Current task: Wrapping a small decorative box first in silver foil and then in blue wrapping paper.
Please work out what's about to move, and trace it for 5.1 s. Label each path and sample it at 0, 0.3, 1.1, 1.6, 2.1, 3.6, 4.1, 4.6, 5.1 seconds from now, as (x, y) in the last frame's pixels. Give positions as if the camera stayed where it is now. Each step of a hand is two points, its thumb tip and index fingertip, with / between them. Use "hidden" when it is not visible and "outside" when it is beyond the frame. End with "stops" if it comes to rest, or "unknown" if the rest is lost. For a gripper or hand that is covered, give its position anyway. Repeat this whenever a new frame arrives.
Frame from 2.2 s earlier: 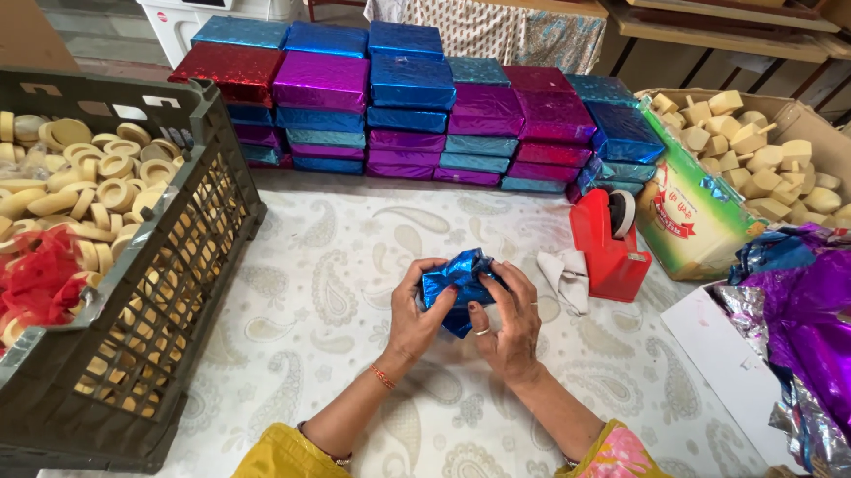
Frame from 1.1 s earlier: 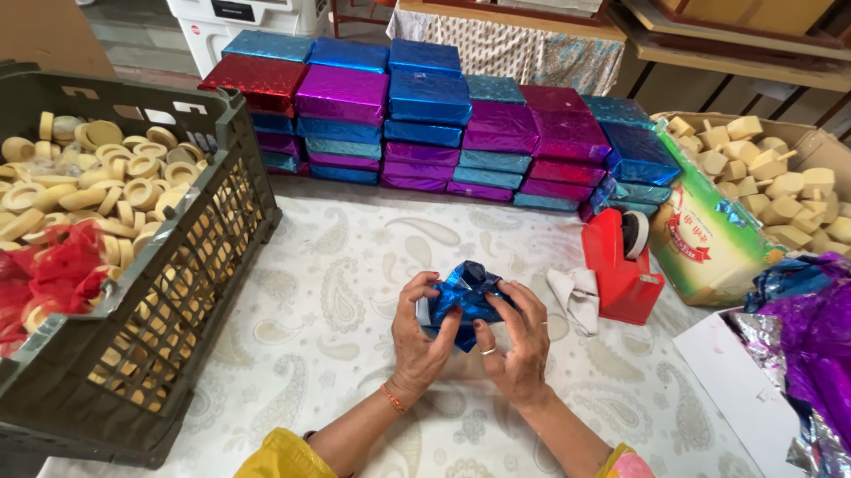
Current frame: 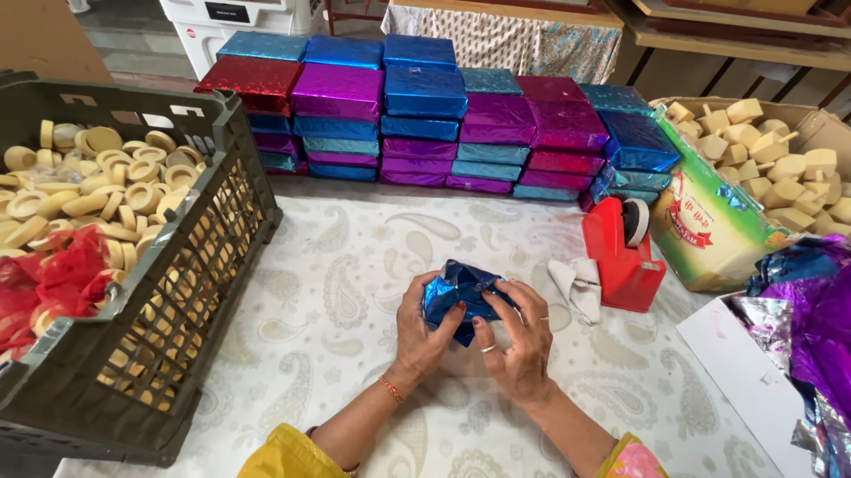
small box in blue foil paper: (461, 297) (461, 300) (464, 299) (469, 303) (473, 307) (479, 319) (484, 312) (474, 313) (469, 303)
left hand: (461, 306)/(444, 275) (462, 307)/(443, 277) (468, 306)/(448, 279) (471, 309)/(451, 285) (476, 312)/(438, 282) (453, 316)/(443, 315) (482, 315)/(471, 315) (460, 316)/(436, 299) (459, 304)/(435, 281)
right hand: (478, 317)/(488, 295) (479, 319)/(489, 296) (496, 315)/(503, 292) (496, 307)/(492, 291) (500, 308)/(497, 298) (499, 313)/(501, 305) (501, 312)/(501, 303) (498, 310)/(499, 298) (496, 294)/(494, 287)

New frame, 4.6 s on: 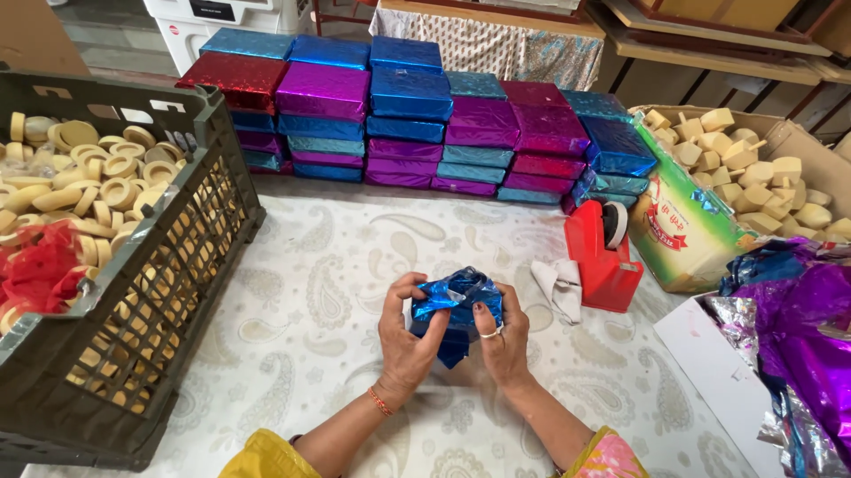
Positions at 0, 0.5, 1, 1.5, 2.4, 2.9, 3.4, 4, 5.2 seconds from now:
small box in blue foil paper: (456, 307) (451, 297) (450, 297) (448, 302) (439, 304) stops
left hand: (442, 310)/(418, 293) (441, 299)/(417, 276) (441, 302)/(423, 279) (453, 316)/(425, 272) (437, 300)/(401, 269) (434, 299)/(396, 282) (428, 299)/(416, 293) (437, 301)/(429, 296) (435, 302)/(406, 264)
right hand: (479, 303)/(481, 292) (477, 288)/(476, 282) (479, 292)/(476, 283) (476, 301)/(477, 285) (461, 306)/(468, 284) (449, 314)/(456, 302) (450, 313)/(461, 297) (451, 313)/(456, 294) (451, 310)/(455, 294)

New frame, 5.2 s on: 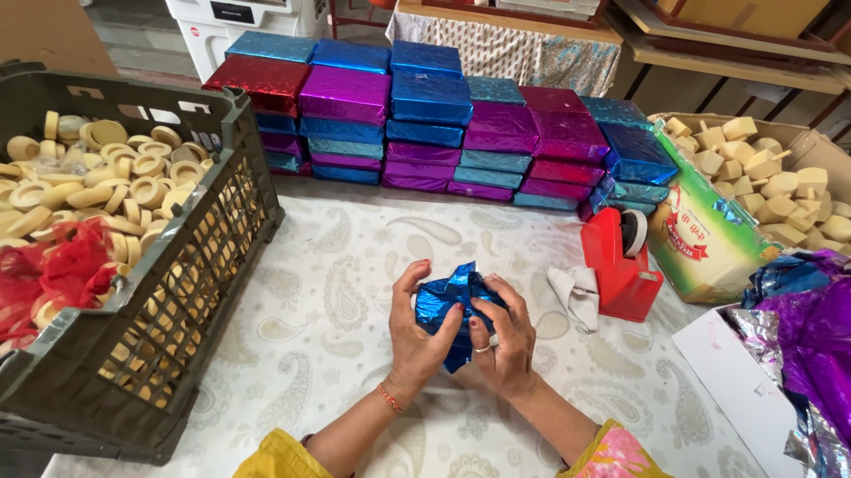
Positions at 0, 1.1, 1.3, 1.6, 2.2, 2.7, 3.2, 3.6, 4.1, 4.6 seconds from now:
small box in blue foil paper: (459, 307) (473, 323) (475, 323) (477, 324) (478, 322) (473, 310) stops
left hand: (457, 308)/(429, 269) (472, 329)/(450, 288) (474, 330)/(451, 289) (479, 331)/(457, 289) (479, 329)/(459, 289) (473, 312)/(449, 275) (479, 312)/(451, 275) (477, 322)/(458, 293) (469, 311)/(463, 304) (471, 314)/(470, 302)
right hand: (472, 316)/(477, 299) (497, 314)/(499, 286) (494, 315)/(495, 288) (491, 315)/(491, 291) (536, 299)/(532, 282) (520, 307)/(512, 302) (503, 310)/(500, 302) (500, 312)/(504, 295) (494, 314)/(490, 300) (493, 314)/(491, 301)

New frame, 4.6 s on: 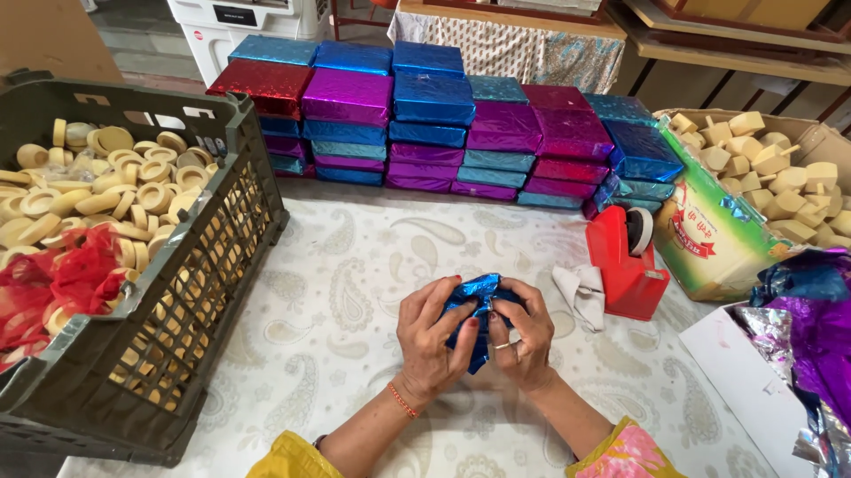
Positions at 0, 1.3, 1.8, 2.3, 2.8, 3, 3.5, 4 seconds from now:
right hand: (494, 315)/(492, 302) (490, 311)/(496, 271) (490, 309)/(496, 299) (489, 320)/(498, 300) (495, 316)/(493, 313) (496, 325)/(492, 321) (483, 318)/(488, 302) (487, 306)/(494, 304)

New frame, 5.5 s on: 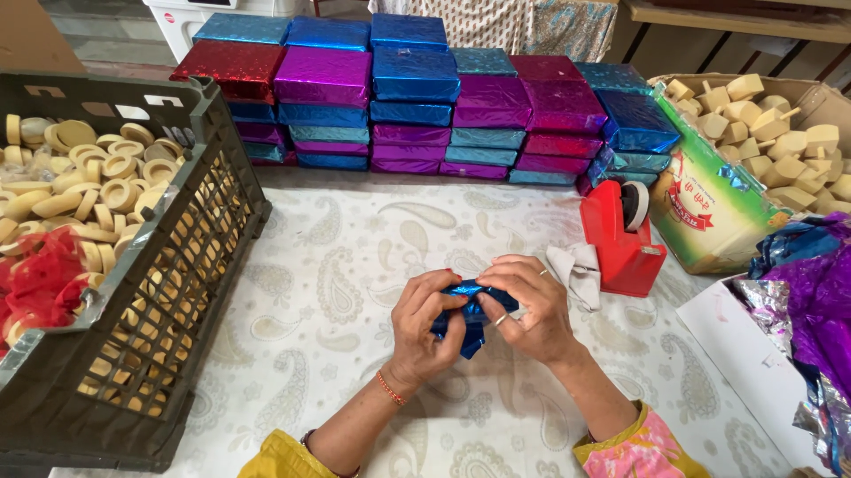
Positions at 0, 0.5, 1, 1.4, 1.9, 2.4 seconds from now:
small box in blue foil paper: (469, 309) (461, 306) (465, 300) (466, 297) (470, 290) (469, 291)
left hand: (456, 306)/(457, 301) (453, 297)/(455, 287) (462, 291)/(452, 276) (464, 302)/(462, 274) stops
right hand: (481, 298)/(482, 281) (482, 290)/(483, 280) (476, 303)/(478, 275) (477, 299)/(477, 275) (496, 285)/(506, 251) (472, 292)/(474, 271)

